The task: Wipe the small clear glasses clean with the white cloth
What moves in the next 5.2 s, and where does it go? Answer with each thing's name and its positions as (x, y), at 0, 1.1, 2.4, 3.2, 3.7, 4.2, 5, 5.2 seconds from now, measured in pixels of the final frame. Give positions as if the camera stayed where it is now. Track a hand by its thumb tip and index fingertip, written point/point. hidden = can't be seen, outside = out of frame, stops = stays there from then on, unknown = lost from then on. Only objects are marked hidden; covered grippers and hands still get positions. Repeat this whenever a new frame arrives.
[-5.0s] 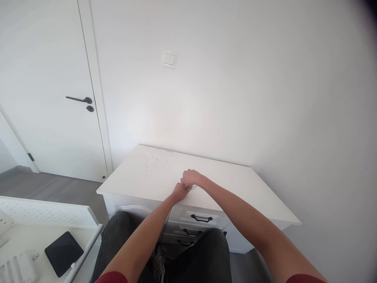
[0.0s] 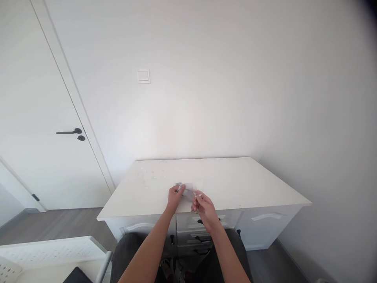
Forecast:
white cloth: (186, 192) (182, 217) (186, 229) (184, 235) (195, 264) (188, 236) (178, 203) (175, 205)
small clear stemmed glass: (187, 192) (190, 203) (170, 207) (166, 210) (197, 224) (206, 214) (200, 207) (198, 204)
left hand: (186, 184)/(183, 193) (185, 200)/(190, 196) (185, 207)/(183, 203) (185, 212)/(188, 211) (209, 247)/(205, 252) (182, 213)/(188, 219) (180, 194)/(180, 199) (178, 197)/(177, 203)
right hand: (200, 191)/(197, 192) (194, 207)/(191, 222) (188, 230)/(186, 219) (185, 236)/(185, 215) (192, 232)/(191, 222) (201, 215)/(199, 207) (194, 207)/(195, 200) (196, 201)/(192, 200)

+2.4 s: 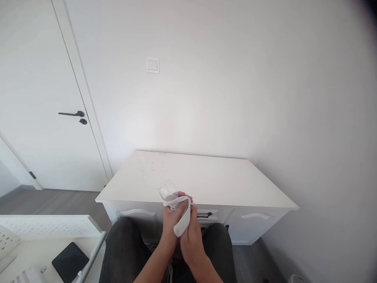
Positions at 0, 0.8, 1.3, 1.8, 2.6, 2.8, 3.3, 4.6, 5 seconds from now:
white cloth: (181, 215) (179, 221) (187, 246) (182, 222) (176, 193) (173, 193) (174, 202) (179, 237) (171, 235)
small clear stemmed glass: (169, 194) (165, 196) (193, 211) (203, 203) (198, 198) (195, 195) (195, 196) (204, 176) (207, 170)
left hand: (182, 196)/(181, 193) (181, 201)/(184, 200) (201, 233)/(197, 237) (179, 202)/(184, 208) (178, 184)/(178, 189) (176, 187)/(175, 193) (178, 192)/(176, 200) (179, 220)/(177, 226) (164, 222)/(166, 223)
right hand: (183, 217)/(182, 208) (180, 223)/(182, 203) (188, 218)/(187, 210) (198, 205)/(196, 198) (191, 197)/(192, 191) (193, 192)/(190, 191) (202, 187)/(193, 186) (196, 184)/(197, 182) (162, 160)/(166, 155)

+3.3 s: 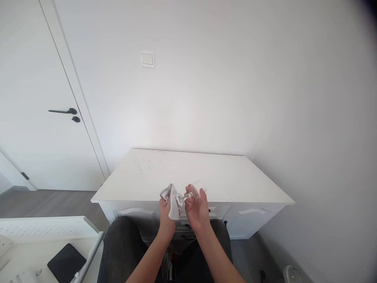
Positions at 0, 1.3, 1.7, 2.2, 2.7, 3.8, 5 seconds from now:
white cloth: (171, 201) (177, 235) (170, 234) (149, 229) (150, 203) (154, 192) (170, 187)
small clear stemmed glass: (193, 194) (203, 173) (205, 168) stops
small clear stemmed glass: (160, 160) (160, 160) (160, 160) (165, 170) (159, 196) (194, 178) (176, 191)
left hand: (175, 191)/(174, 199) (178, 219)/(176, 224) (162, 222)/(164, 223) (146, 209)/(149, 212) (148, 187)/(147, 184) (159, 187)/(158, 181) (166, 195)/(163, 180)
right hand: (200, 185)/(191, 184) (194, 182)/(196, 180) (159, 159)/(163, 153) (175, 166)/(177, 169) (180, 184)/(183, 188) (192, 180)/(197, 171) (171, 189)/(178, 175)

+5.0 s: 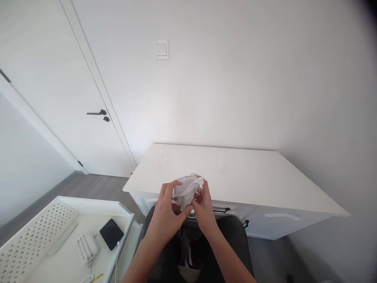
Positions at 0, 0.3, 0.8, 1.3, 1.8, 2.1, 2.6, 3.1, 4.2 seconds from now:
white cloth: (187, 191) (177, 192) (203, 185) (203, 197) (206, 210) (195, 198) (197, 236) (194, 224) (199, 243)
small clear stemmed glass: (193, 197) (179, 200) (195, 198) (201, 205) (180, 207) (180, 213) (189, 231) (187, 223) (191, 237)
left hand: (183, 199)/(180, 184) (166, 183)/(174, 193) (183, 191)/(186, 188) (201, 213)/(198, 196) (178, 216)/(176, 198) (177, 223)/(177, 202) (185, 244)/(188, 217) (185, 233)/(187, 211) (196, 250)/(194, 226)
right hand: (188, 193)/(194, 178) (170, 205)/(181, 178) (194, 193)/(202, 181) (218, 194)/(209, 182) (216, 195)/(212, 197) (195, 201)/(199, 209) (201, 244)/(195, 224) (205, 230)/(199, 204) (206, 243)/(198, 227)

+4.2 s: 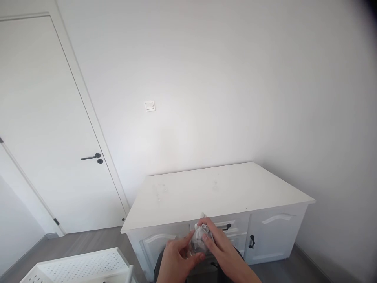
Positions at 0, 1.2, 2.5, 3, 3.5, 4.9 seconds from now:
small clear stemmed glass: (196, 244) (197, 247) (191, 243) (200, 239) (199, 245) (202, 228)
left hand: (202, 251)/(197, 235) (204, 259)/(201, 242) (189, 236)/(193, 265) (204, 250)/(204, 268) (203, 251)/(200, 271) (209, 247)/(210, 266)
right hand: (205, 233)/(199, 226) (205, 237)/(197, 237) (204, 233)/(203, 220) (204, 230)/(207, 218) (201, 250)/(191, 241) (195, 238)/(195, 232)

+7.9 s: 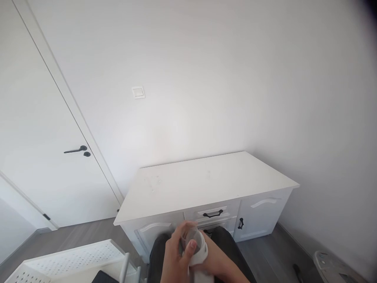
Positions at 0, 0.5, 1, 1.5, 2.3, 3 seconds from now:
white cloth: (199, 255) (195, 238) (208, 227) (214, 240) (197, 261) (208, 221)
small clear stemmed glass: (192, 241) (188, 233) (180, 227) (187, 227) (193, 229) (175, 217)
left hand: (193, 240)/(194, 226) (192, 236)/(190, 221) (175, 237)/(171, 217) (178, 229)/(177, 214) (187, 226)/(198, 215) (164, 218)/(164, 204)
right hand: (187, 265)/(185, 246) (185, 249)/(184, 234) (208, 224)/(204, 212) (205, 230)/(209, 225) (185, 256)/(187, 253) (210, 208)/(203, 208)

